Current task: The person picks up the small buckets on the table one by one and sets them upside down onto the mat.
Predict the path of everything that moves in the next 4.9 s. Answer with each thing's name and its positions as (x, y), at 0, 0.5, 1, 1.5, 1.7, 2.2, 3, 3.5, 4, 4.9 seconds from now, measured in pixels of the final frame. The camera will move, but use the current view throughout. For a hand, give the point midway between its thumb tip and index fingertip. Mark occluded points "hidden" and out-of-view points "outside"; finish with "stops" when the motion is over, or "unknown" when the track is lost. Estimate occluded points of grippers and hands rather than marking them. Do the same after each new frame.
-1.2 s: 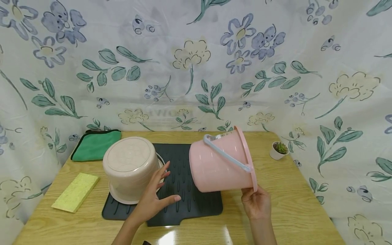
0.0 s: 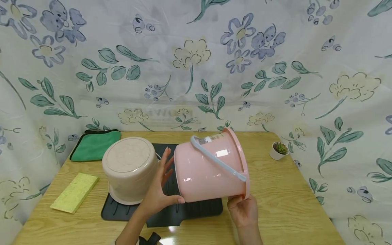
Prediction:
pink bucket with blue handle: (212, 167) (210, 171) (207, 172) (202, 170) (202, 169) (199, 166) (191, 168) (192, 171) (192, 172) hidden
left hand: (172, 172) (169, 175) (166, 178) (168, 175) (170, 172) (177, 170) (177, 174) (184, 177) (191, 177) unknown
right hand: (237, 188) (235, 183) (233, 189) (225, 191) (222, 192) (214, 189) (214, 198) (213, 200) (216, 201) unknown

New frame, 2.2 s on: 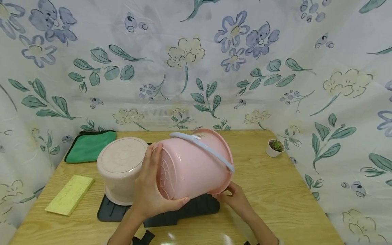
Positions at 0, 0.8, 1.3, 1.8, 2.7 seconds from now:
pink bucket with blue handle: (195, 165) (187, 167) (187, 170) (187, 172) hidden
left hand: (172, 170) (172, 174) (179, 177) (186, 176) unknown
right hand: (210, 188) (211, 196) (210, 199) (212, 199) unknown

